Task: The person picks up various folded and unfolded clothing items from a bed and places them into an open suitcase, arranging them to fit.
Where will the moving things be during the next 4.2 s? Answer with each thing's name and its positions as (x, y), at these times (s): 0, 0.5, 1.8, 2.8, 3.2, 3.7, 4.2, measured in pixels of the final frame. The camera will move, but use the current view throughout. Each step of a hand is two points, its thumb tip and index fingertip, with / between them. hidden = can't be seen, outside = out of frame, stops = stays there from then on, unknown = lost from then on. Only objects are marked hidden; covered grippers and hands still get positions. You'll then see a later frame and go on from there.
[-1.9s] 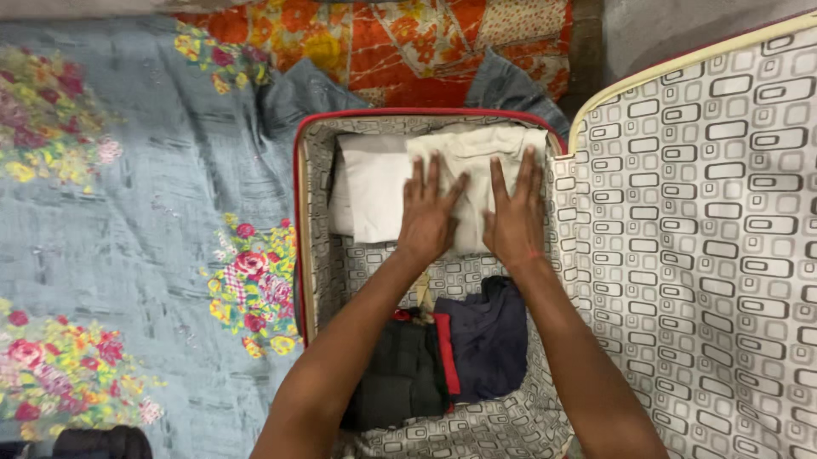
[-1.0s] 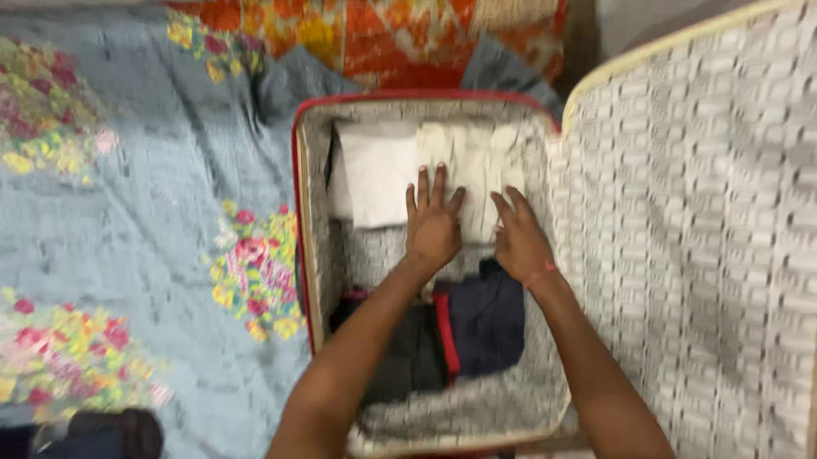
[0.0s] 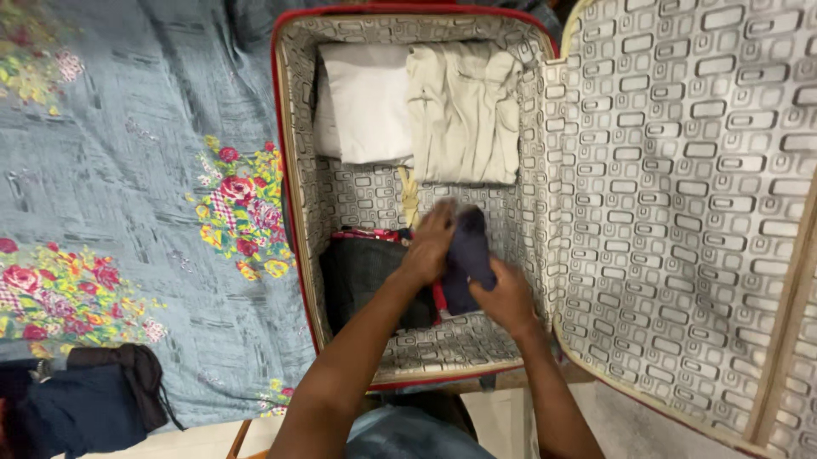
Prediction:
navy folded garment: (467, 258) (405, 162) (409, 137) stops
dark grey folded garment: (365, 280) (365, 280) (392, 271) (393, 257) (378, 68) (362, 83) (362, 83)
brown and maroon floral cloth: hidden hidden hidden (396, 321) (396, 321) (389, 263) (393, 265)
left hand: (446, 253)/(468, 209) (385, 198)/(375, 183) (385, 284)/(339, 261) (369, 266)/(349, 238) (349, 91)/(296, 54) (404, 243)/(383, 217) (387, 266)/(345, 248)
right hand: (473, 282)/(478, 262) (423, 173)/(425, 144) (414, 281)/(447, 253) (416, 280)/(425, 246) (405, 105)/(428, 68) (437, 232)/(443, 207) (419, 276)/(441, 241)

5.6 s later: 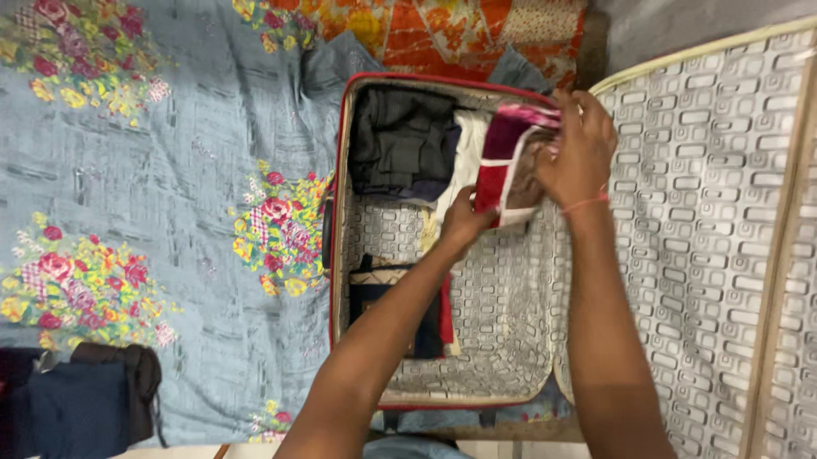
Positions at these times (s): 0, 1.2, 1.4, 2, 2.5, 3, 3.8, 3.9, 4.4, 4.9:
brown and maroon floral cloth: (517, 166) (500, 168) stops
navy and beige patterned cloth: (389, 306) (393, 309) (393, 309) (405, 321) (400, 311) (398, 311) (362, 309) (367, 311) (420, 206) (417, 143)
left hand: (499, 213)/(481, 193) (385, 315)/(356, 292) (380, 319)/(371, 315) (401, 339)/(392, 325) (372, 316)/(368, 298) (375, 324)/(350, 298) (375, 302)/(379, 301) (374, 303)/(381, 300) (389, 224)/(382, 200) (394, 221)/(371, 190)
right hand: (551, 149)/(562, 93) (418, 326)/(438, 310) (426, 322)/(448, 298) (441, 316)/(449, 303) (419, 322)/(446, 302) (419, 320)/(441, 307) (383, 351)/(379, 341) (386, 349)/(378, 336) (485, 215)/(477, 179) (449, 253)/(462, 235)

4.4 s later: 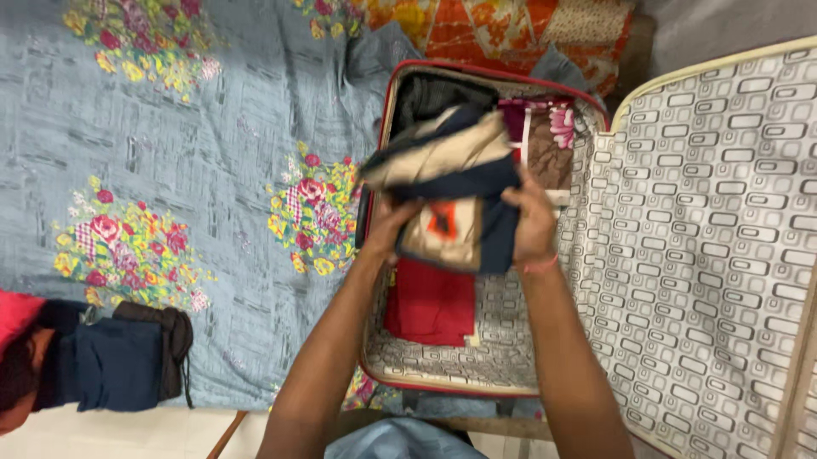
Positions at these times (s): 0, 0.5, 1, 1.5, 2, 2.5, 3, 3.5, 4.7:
navy and beige patterned cloth: (447, 191) (448, 137) stops
plain red folded garment: (431, 306) (431, 306) (432, 302) (467, 276) (557, 157) (538, 181) stops
left hand: (417, 206)/(410, 185) (421, 205)/(401, 174) (419, 293)/(376, 262) (433, 276)/(438, 271) (497, 159)/(489, 136) (444, 374)/(450, 356) (406, 440)/(409, 406) outside outside
right hand: (514, 196)/(507, 162) (472, 241)/(486, 224) (456, 304)/(461, 291) (497, 277)/(503, 265) (604, 172)/(656, 138) (460, 360)/(460, 333) (433, 447)/(432, 414) outside outside

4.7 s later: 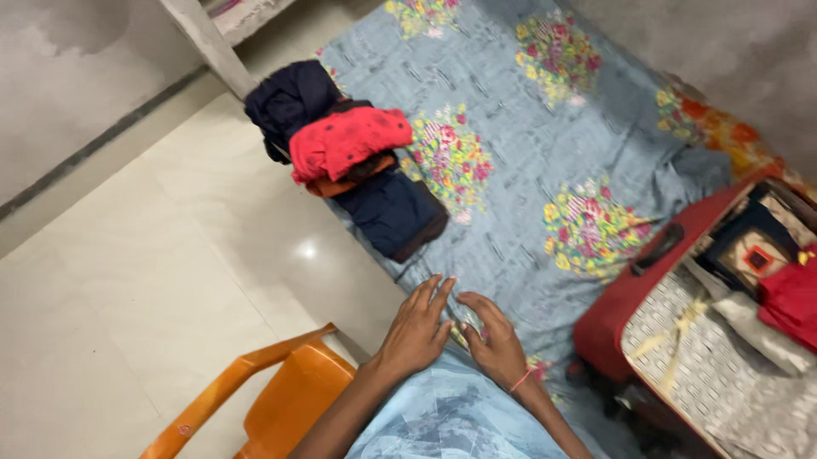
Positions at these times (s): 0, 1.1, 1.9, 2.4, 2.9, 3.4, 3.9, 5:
red polka-dot garment: (349, 143) (349, 143) (349, 143) (379, 172) (373, 164) (367, 199) (332, 257) (300, 239)
left hand: (452, 324)/(450, 275) (376, 214)/(365, 175) (346, 139)/(335, 108) (314, 157)/(311, 127) (310, 120)/(315, 79) (278, 157)/(304, 134) (225, 223)/(275, 208) (228, 155)/(259, 171)
right hand: (465, 327)/(461, 298) (452, 123)/(466, 82) (410, 187)/(415, 178) (388, 130)/(394, 132) (350, 120)/(371, 111) (322, 158)/(345, 154) (289, 219)/(316, 219) (248, 185)/(269, 205)

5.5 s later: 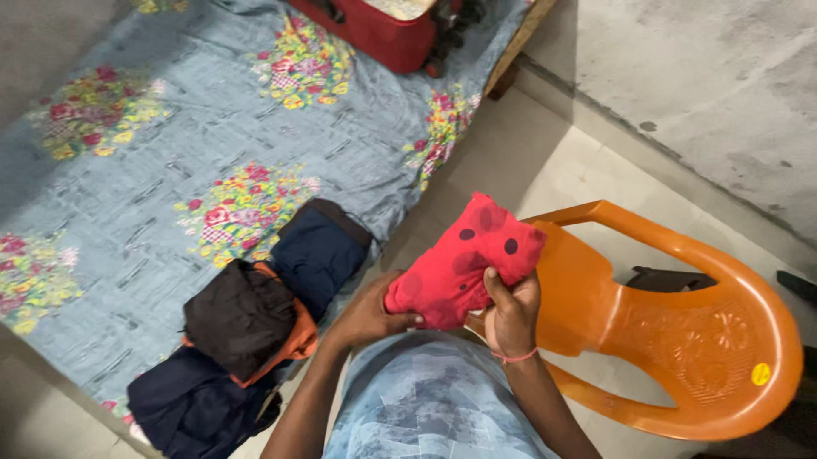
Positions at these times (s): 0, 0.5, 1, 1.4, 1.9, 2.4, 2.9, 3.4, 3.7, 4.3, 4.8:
red polka-dot garment: (465, 265) (538, 175) (570, 56) (606, 1) outside outside outside outside outside (398, 1) outside
left hand: (418, 325)/(413, 281) (476, 220)/(461, 194) (512, 101)/(503, 81) (556, 46)/(543, 31) outside outside outside outside outside (371, 10)/(366, 4) outside
right hand: (489, 271)/(499, 242) (563, 180)/(574, 157) (594, 80)/(608, 64) (631, 23)/(643, 11) outside outside outside outside outside (426, 2)/(422, 2) outside

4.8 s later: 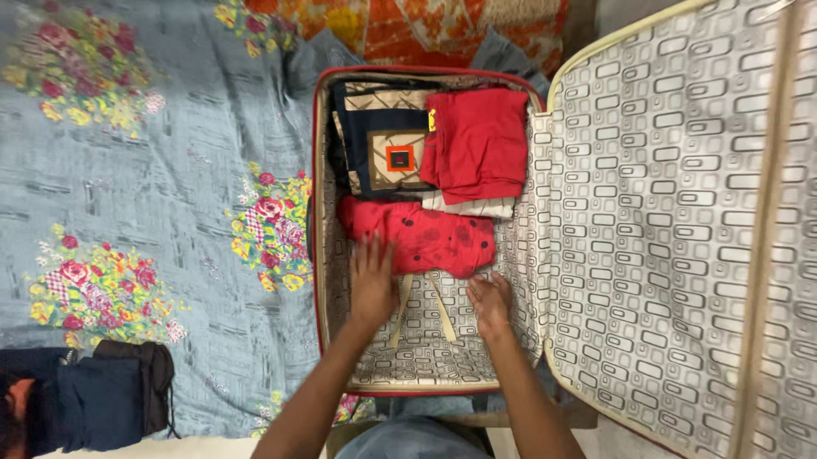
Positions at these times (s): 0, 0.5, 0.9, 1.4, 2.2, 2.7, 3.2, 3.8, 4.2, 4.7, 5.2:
dark brown folded garment: outside outside outside outside outside outside outside outside (24, 451) outside outside
left hand: (390, 280)/(388, 241) outside/(408, 449) outside outside outside outside outside outside outside outside outside
right hand: (481, 282)/(491, 273) (452, 384)/(455, 365) outside outside outside outside outside outside outside outside outside

